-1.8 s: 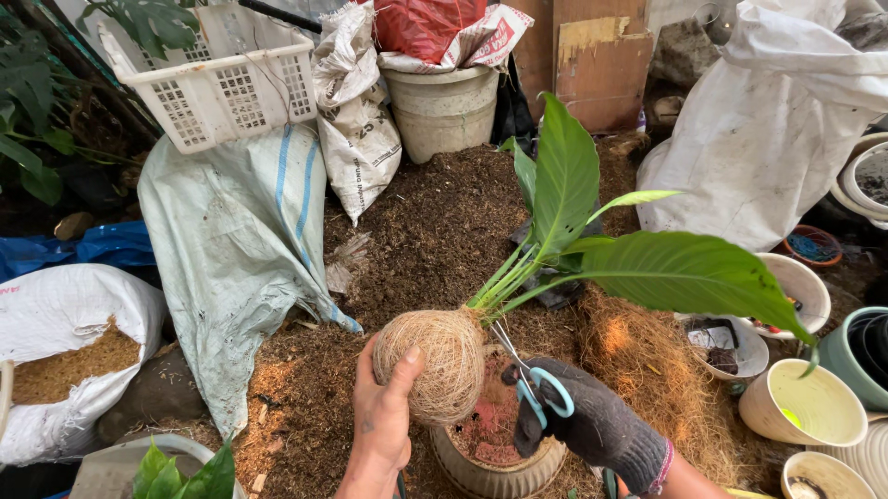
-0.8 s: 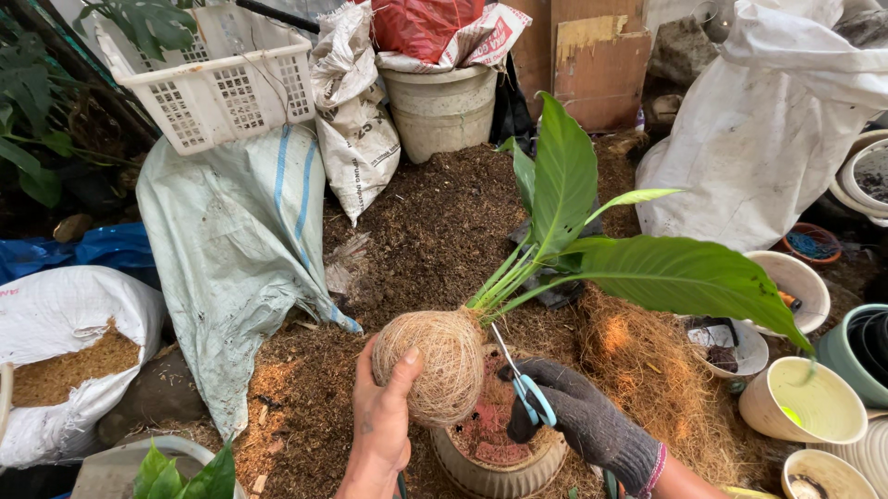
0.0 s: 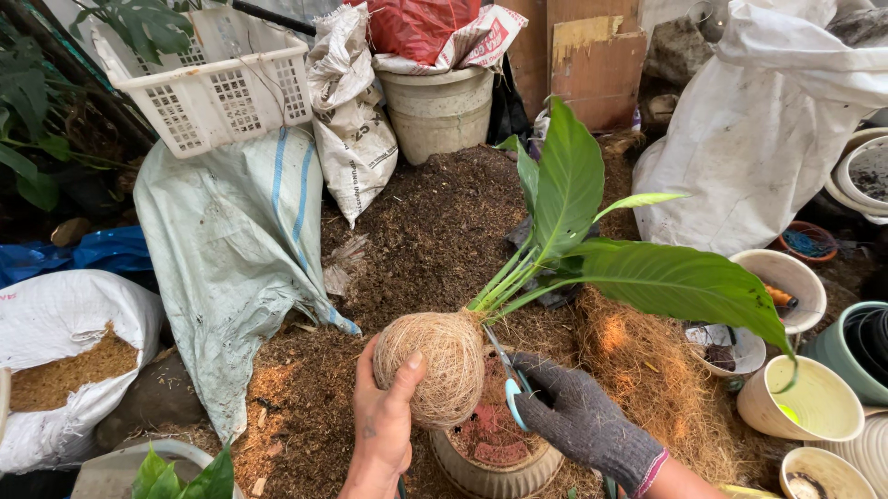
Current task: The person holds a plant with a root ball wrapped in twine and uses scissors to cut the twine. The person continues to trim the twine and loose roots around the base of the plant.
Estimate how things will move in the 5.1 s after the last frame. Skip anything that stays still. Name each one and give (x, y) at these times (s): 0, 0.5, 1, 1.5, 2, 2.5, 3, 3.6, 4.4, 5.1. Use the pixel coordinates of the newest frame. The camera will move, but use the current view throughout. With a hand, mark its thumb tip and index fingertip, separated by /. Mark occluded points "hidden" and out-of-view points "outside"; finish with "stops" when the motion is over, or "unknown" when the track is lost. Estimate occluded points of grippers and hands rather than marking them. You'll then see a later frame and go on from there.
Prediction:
scissors with light blue handles: (508, 374) (515, 375) (530, 370) (534, 370) (531, 378) (525, 378) (514, 378) (526, 378) (514, 376) (513, 374)
left hand: (420, 359)/(378, 340) (415, 359)/(379, 341) (428, 364)/(373, 337) (442, 374)/(380, 332) (427, 363)/(369, 334) (443, 373)/(377, 330) (456, 383)/(377, 330) (448, 384)/(374, 333) (456, 390)/(378, 333) (455, 392)/(378, 334)
right hand: (512, 395)/(506, 358) (525, 391)/(502, 376) (558, 365)/(511, 374) (560, 366)/(514, 376) (547, 385)/(512, 380) (534, 392)/(509, 380) (515, 396)/(505, 371) (530, 388)/(504, 379) (517, 393)/(504, 362) (517, 394)/(501, 365)

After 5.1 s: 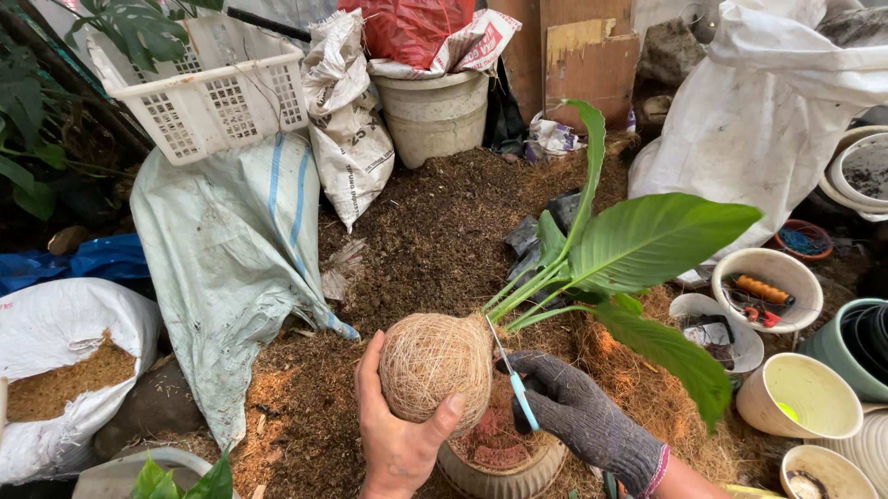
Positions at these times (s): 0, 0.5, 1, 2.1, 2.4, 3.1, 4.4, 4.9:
scissors with light blue handles: (513, 377) (513, 382) (542, 371) (547, 375) (543, 377) (544, 380) (544, 387) (553, 379)
left hand: (456, 395)/(378, 337) (450, 390)/(381, 338) (443, 387)/(376, 335) (453, 414)/(362, 340) (458, 421)/(366, 345) (464, 432)/(377, 360) (468, 440)/(387, 378) (468, 438)/(393, 381)
right hand: (518, 397)/(501, 367) (519, 406)/(504, 360) (554, 378)/(517, 377) (580, 372)/(525, 389) (577, 372)/(526, 392) (572, 375)/(523, 394) (549, 390)/(517, 385) (556, 387)/(525, 377)

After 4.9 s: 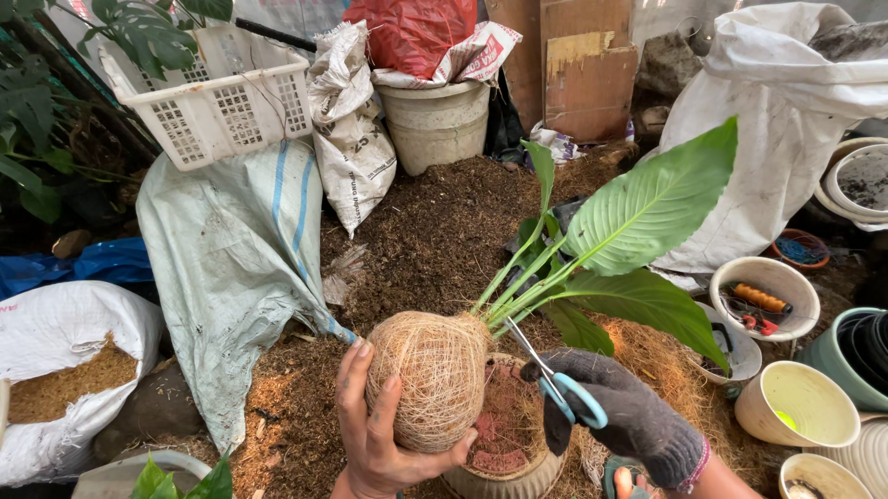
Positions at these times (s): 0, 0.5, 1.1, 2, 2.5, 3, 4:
leafy plant with twine-wrapped root ball: (427, 380) (437, 385) (454, 383) (422, 364) (415, 357) stops
scissors with light blue handles: (552, 380) (545, 384) (532, 356) (522, 366) stops
left hand: (470, 438)/(396, 380) (477, 445)/(420, 395) (455, 418)/(386, 368) (418, 383)/(374, 353) (429, 378)/(356, 347) (432, 382)/(357, 345) (424, 373)/(358, 345)
right hand: (556, 387)/(525, 379) (557, 389)/(532, 383) (538, 356)/(502, 360) (530, 376)/(520, 352) (551, 361)/(517, 367) (547, 364)/(515, 365) (534, 376)/(518, 354)

